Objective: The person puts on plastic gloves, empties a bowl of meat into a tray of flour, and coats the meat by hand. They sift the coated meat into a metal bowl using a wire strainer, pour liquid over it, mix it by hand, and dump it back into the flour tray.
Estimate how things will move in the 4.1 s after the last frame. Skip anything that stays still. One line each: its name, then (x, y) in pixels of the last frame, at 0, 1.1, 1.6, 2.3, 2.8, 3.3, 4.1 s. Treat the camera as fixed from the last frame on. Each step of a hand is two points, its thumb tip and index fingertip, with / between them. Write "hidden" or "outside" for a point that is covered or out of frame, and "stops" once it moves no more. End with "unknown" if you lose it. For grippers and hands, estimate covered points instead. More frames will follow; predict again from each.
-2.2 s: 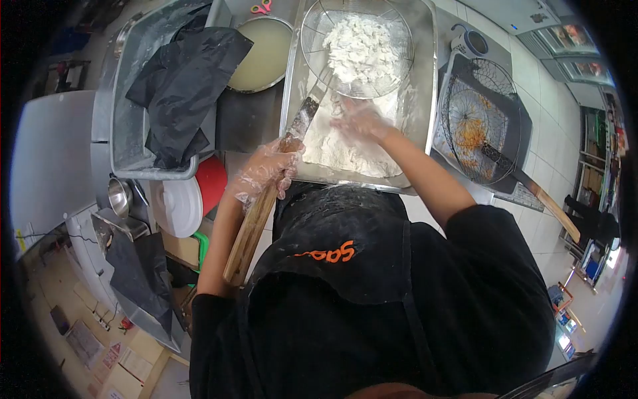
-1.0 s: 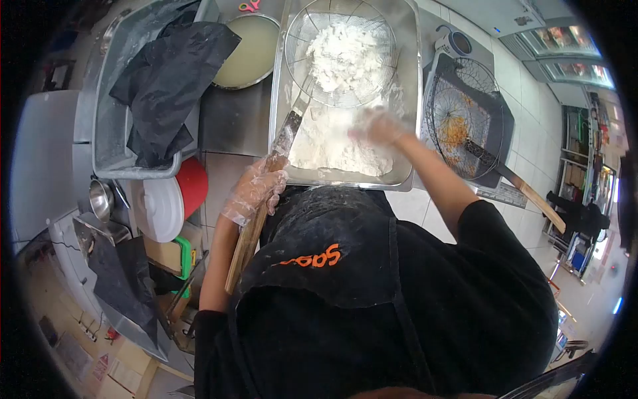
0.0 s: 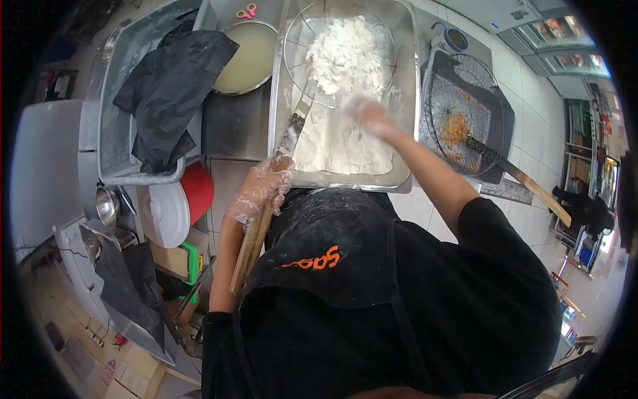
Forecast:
silver wire strainer with wooden handle: (305, 102) (305, 101) (305, 98) (306, 100) (308, 100) (324, 95) (286, 10)
pile of floured meat pieces: (345, 56) (343, 56) (345, 55) (349, 55) (352, 57) (373, 61) outside
left hand: (292, 174)/(294, 164) (291, 174)/(294, 165) (292, 174)/(295, 165) (293, 174)/(295, 165) (302, 164)/(298, 161) (310, 164)/(307, 141) (254, 141)/(263, 100)
right hand: (342, 109)/(348, 102) (338, 77)/(352, 76) (341, 175)/(339, 160) (334, 142)/(340, 122) (332, 158)/(341, 153) (365, 115)/(370, 99) (325, 51)/(327, 43)

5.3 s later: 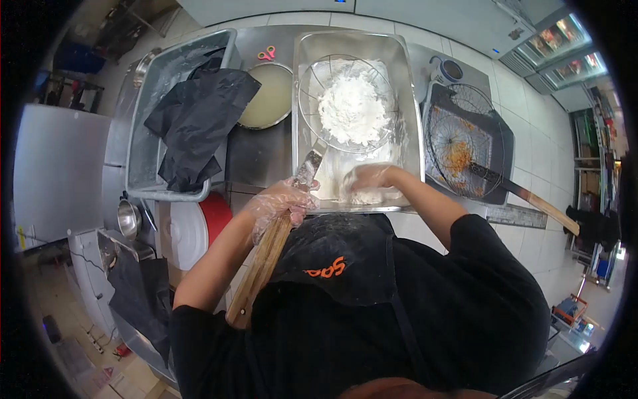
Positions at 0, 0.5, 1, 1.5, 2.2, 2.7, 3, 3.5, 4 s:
silver wire strainer with wooden handle: (319, 147) (323, 164) (345, 152) (314, 169) (351, 153) (341, 148) (329, 138) (335, 132) (334, 132)
small steel bowl: (129, 219) (129, 219) (129, 219) (130, 220) (140, 222) (134, 226) (133, 221) (131, 206) (140, 192)
pile of floured meat pieces: (353, 108) (337, 120) (331, 113) (291, 127) (337, 102) (331, 109) (325, 109) (338, 106) (338, 103)
left hand: (317, 204)/(318, 188) (326, 189)/(331, 195) (263, 225)/(288, 211) (142, 229)/(146, 224) (144, 235)/(142, 238) (142, 242)/(142, 237) (148, 243)/(147, 238) (143, 241)/(141, 231) (152, 232)/(150, 216)
right hand: (349, 188)/(346, 181) (386, 106)/(384, 96) (346, 159)/(346, 155) (326, 178)/(329, 178) (356, 156)/(353, 164) (345, 141)/(337, 151) (336, 144)/(331, 146) (338, 145)/(335, 151) (338, 137)/(329, 139)

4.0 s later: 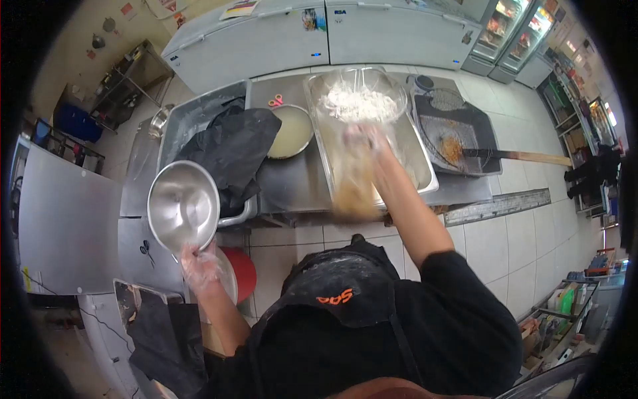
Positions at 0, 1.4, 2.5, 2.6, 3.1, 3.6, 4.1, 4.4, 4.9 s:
silver wire strainer with wooden handle: (361, 127) (357, 122) (362, 137) (364, 148) (368, 153) (368, 150) (367, 141) (370, 150) (375, 149)
small steel bowl: (183, 207) (242, 187) (247, 205) (243, 205) (253, 205) (262, 203) (277, 199) (279, 196) (280, 183)
pile of floured meat pieces: (360, 105) (374, 102) (352, 109) stops
left hand: (196, 248)/(191, 236) (260, 180)/(267, 173) (242, 242)/(241, 225) (244, 247)/(242, 230) (252, 243)/(249, 227) (254, 233)/(257, 220) (268, 233)/(260, 212) (271, 230)/(264, 210) (272, 209)/(271, 196)
right hand: (364, 129)/(359, 132) (353, 130)/(352, 128) (363, 138)/(360, 141) (364, 141)/(361, 145) (368, 144)/(364, 148) (365, 145)/(361, 148) (373, 140)/(367, 142) (378, 139)/(365, 136) (377, 146)/(369, 141)

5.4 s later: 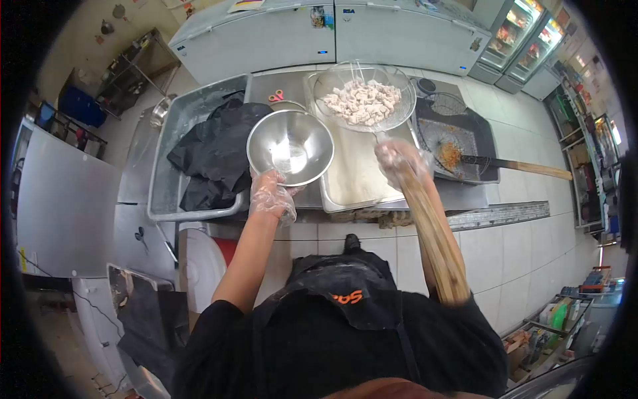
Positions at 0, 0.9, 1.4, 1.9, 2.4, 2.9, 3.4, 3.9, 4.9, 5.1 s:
silver wire strainer with wooden handle: (380, 136) (420, 129) (419, 141) (417, 142) (444, 141) (363, 94) (208, 155) (197, 166) stops
small steel bowl: (290, 149) (352, 107) (358, 110) (364, 113) (357, 135) (290, 175) (285, 194) (284, 188) (285, 181) (285, 181)
pile of floured meat pieces: (363, 102) (383, 85) (368, 104) (371, 109) (356, 136) (289, 175) (286, 184) (284, 190) (285, 183) (285, 183)
left hand: (285, 176)/(282, 162) (355, 116)/(338, 118) (367, 109)/(355, 105) (365, 127)/(364, 113) (340, 148)/(329, 129) (279, 205)/(260, 179) (276, 211)/(260, 198) (276, 198)/(264, 195) (263, 196)/(254, 197) (260, 197)/(251, 195)
right hand: (389, 142)/(384, 145) (421, 147)/(425, 137) (420, 153)/(425, 140) (425, 177)/(435, 151) (440, 161)/(447, 144) (363, 102)/(361, 101) (197, 155)/(200, 158) (238, 145)/(239, 142) (392, 153)/(391, 151) (382, 155)/(381, 152)

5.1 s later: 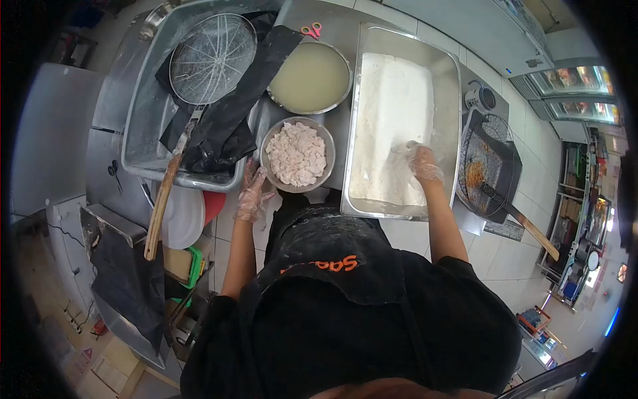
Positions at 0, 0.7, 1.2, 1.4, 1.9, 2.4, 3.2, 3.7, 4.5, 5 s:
large steel bowl of cloudy liquid: (309, 78) (309, 78) (309, 78) (306, 83) (307, 85) (303, 82) (302, 92) (300, 103) (296, 109) (296, 111)
left hand: (265, 172)/(253, 160) (266, 150)/(258, 139) (269, 101)/(261, 92) (267, 86)/(258, 78) (273, 87)/(270, 81) (271, 95)/(267, 84) (262, 110)/(263, 94) (258, 122)/(257, 106) (257, 127)/(255, 112) (256, 130)/(253, 113)
right hand: (411, 154)/(411, 149) (308, 169)/(313, 152) (331, 125)/(350, 121) (338, 97)/(356, 99) (345, 90)/(347, 90) (341, 88)/(343, 83) (346, 93)/(348, 87) (346, 108)/(354, 96) (343, 114)/(352, 101) (345, 117)/(354, 103)

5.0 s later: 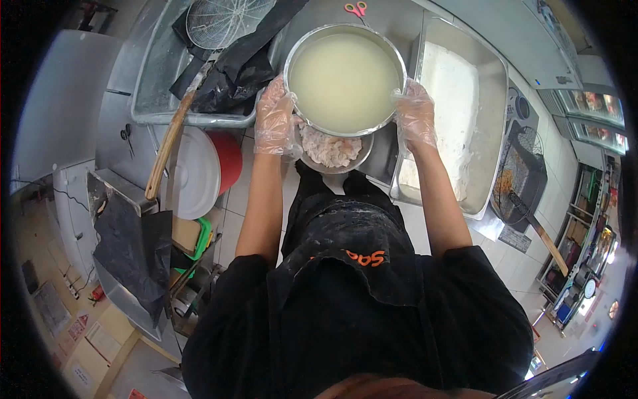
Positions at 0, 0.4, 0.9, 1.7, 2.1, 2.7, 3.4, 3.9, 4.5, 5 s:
small steel bowl: (334, 150) (334, 150) (334, 150) (334, 150) (334, 150) (334, 150) (330, 134) (327, 136) (337, 135) (339, 138)
large steel bowl of cloudy liquid: (345, 81) (344, 81) (344, 81) (345, 81) (347, 63) (345, 55) stops
pile of floured meat pieces: (331, 150) (331, 150) (331, 150) (331, 150) (331, 150) (331, 150) (322, 132) (324, 137) (334, 136) (335, 138)
left hand: (297, 94)/(295, 75) (295, 96)/(292, 76) (295, 94)/(292, 77) (296, 91)/(296, 75) (306, 68)/(307, 61) (307, 53)/(310, 55) (305, 147)/(302, 131) (304, 154)/(305, 132) (298, 157)/(305, 133) (296, 155)/(306, 128)
right hand: (396, 97)/(404, 83) (395, 96)/(403, 85) (396, 97)/(402, 86) (395, 96)/(399, 84) (390, 75)/(392, 68) (382, 65)/(385, 60) (325, 152)/(330, 105) (339, 131)/(340, 116) (319, 142)/(323, 126) (321, 134)/(325, 127)

